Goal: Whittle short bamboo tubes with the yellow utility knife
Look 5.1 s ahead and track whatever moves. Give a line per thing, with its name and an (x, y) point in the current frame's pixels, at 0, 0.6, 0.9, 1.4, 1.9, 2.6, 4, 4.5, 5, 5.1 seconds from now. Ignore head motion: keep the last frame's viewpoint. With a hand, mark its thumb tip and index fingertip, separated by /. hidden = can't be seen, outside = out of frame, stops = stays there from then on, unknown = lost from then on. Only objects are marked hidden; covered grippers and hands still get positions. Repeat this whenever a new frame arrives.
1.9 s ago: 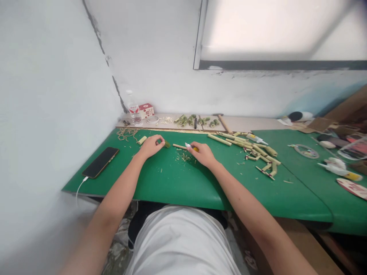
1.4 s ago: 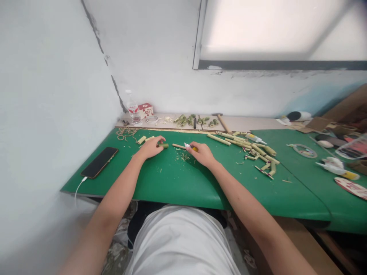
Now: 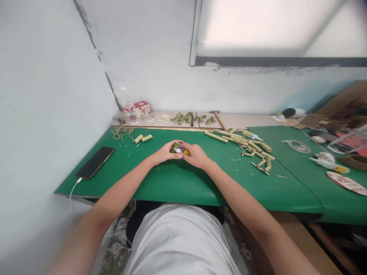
short thick green bamboo tube: (175, 147) (175, 147) (175, 147) (175, 148) (174, 147) (165, 141) (160, 137) (159, 136) (156, 134) (154, 133)
yellow utility knife: (185, 152) (185, 150) (185, 151) (185, 152) (185, 150) (200, 141) (194, 143) (193, 144) (197, 141) (201, 139)
thin bamboo stick: (177, 145) (177, 145) (177, 145) (177, 145) (177, 145) (177, 145) (177, 140) (177, 141) (177, 137) (183, 136)
left hand: (184, 156)/(184, 143) (185, 151)/(182, 148) (185, 152)/(183, 146) (184, 154)/(184, 146) (184, 151)/(181, 146) (169, 144)/(169, 140) (170, 136)/(166, 138) (172, 137)/(168, 138) (167, 133)/(164, 133) (165, 132)/(161, 131)
right hand: (179, 153)/(178, 151) (181, 151)/(180, 152) (181, 152)/(179, 152) (179, 154)/(179, 155) (181, 152)/(180, 152) (197, 144)/(197, 139) (188, 145)/(190, 147) (187, 146)/(189, 148) (189, 141)/(193, 145) (193, 139)/(197, 142)

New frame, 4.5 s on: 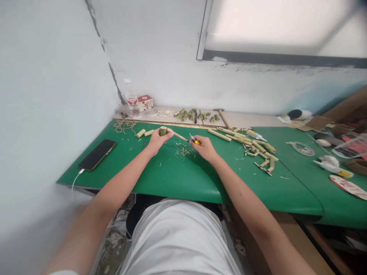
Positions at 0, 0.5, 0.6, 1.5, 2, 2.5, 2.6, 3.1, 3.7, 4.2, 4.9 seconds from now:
short thick green bamboo tube: (163, 131) (159, 129) (157, 128) (162, 130) (164, 131) (166, 133) (166, 133) (167, 134) (170, 134) (172, 135) (172, 137)
yellow utility knife: (196, 141) (200, 138) (205, 136) (215, 148) (211, 147) (210, 146) (209, 146) (211, 145) (212, 144) (208, 144) (205, 143)
thin bamboo stick: (181, 137) (181, 133) (187, 132) (205, 124) (192, 136) (192, 136) (196, 129) (196, 125) (194, 135) (190, 133) (190, 135)
left hand: (176, 133)/(171, 134) (171, 129)/(167, 128) (168, 127)/(165, 127) (171, 132)/(169, 130) (173, 134)/(171, 132) (174, 136)/(172, 134) (175, 136)/(173, 134) (176, 137)/(174, 134) (173, 140)/(173, 133) (178, 140)/(176, 135) (179, 140)/(177, 135)
right hand: (190, 142)/(192, 145) (193, 138)/(196, 142) (196, 136)/(200, 140) (206, 131)/(212, 134) (202, 135)/(208, 136) (202, 137)/(206, 134) (203, 136)/(207, 133) (201, 136)/(207, 134) (201, 135)/(207, 134) (200, 134)/(203, 132) (204, 128)/(200, 132)

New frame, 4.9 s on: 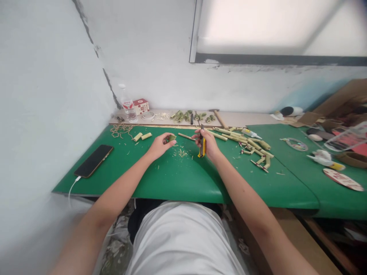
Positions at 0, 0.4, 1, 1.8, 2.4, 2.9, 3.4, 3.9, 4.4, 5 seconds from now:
short thick green bamboo tube: (169, 139) (171, 140) (173, 143) (173, 145) stops
yellow utility knife: (202, 144) (187, 144) (184, 149) stops
left hand: (176, 142)/(174, 137) (177, 144)/(175, 137) (177, 149)/(177, 139) (180, 148)/(179, 144) (182, 150)/(181, 146) (182, 149)/(180, 147) (182, 148)/(180, 147) (182, 148)/(180, 146) (183, 147)/(181, 145) (183, 146)/(179, 147)
right hand: (199, 129)/(196, 132) (182, 142)/(184, 146) (178, 149)/(182, 152) (180, 145)/(183, 149) (179, 149)/(183, 153) stops

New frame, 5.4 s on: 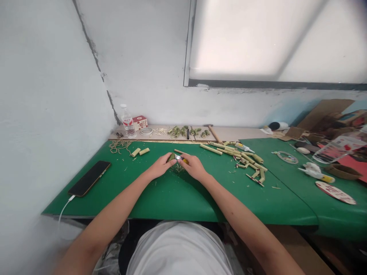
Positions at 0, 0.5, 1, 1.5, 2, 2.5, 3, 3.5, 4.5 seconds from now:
right hand: (177, 160)/(179, 163) (181, 156)/(181, 157) (179, 159)/(178, 155) (176, 163)/(174, 162) (176, 164)/(174, 162) (176, 163)/(174, 160) (176, 163)/(173, 162) (176, 163)/(173, 162) (177, 160)/(175, 159)

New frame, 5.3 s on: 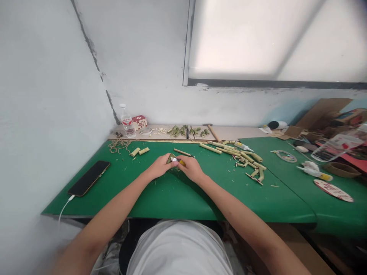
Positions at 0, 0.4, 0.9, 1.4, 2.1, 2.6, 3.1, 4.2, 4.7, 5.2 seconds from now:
yellow utility knife: (180, 162) (180, 160) (186, 154) (185, 157) stops
left hand: (179, 161)/(171, 163) (178, 160)/(169, 162) (178, 160)/(168, 163) (175, 158)/(170, 162) (174, 158)/(169, 162) (171, 158)/(168, 155) (173, 159)/(170, 156) (172, 157)/(172, 154) (173, 159)/(172, 153) (173, 161)/(173, 155)
right hand: (175, 163)/(173, 161) (176, 161)/(175, 158) (183, 153)/(182, 152) (179, 156)/(179, 155) (180, 156)/(179, 156) (179, 157)/(178, 157) stops

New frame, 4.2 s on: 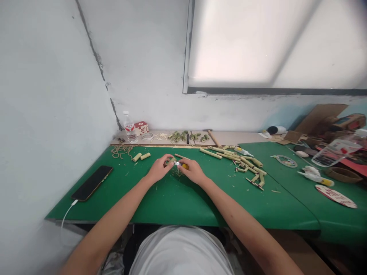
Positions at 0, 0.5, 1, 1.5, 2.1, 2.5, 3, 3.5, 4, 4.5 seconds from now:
left hand: (173, 162)/(173, 159) (174, 164)/(173, 158) (174, 166)/(174, 160) (175, 165)/(174, 162) (175, 162)/(174, 163) (171, 161)/(174, 159) (176, 165)/(177, 163) (180, 165)/(174, 167) (178, 162)/(170, 166) (179, 164)/(175, 164)

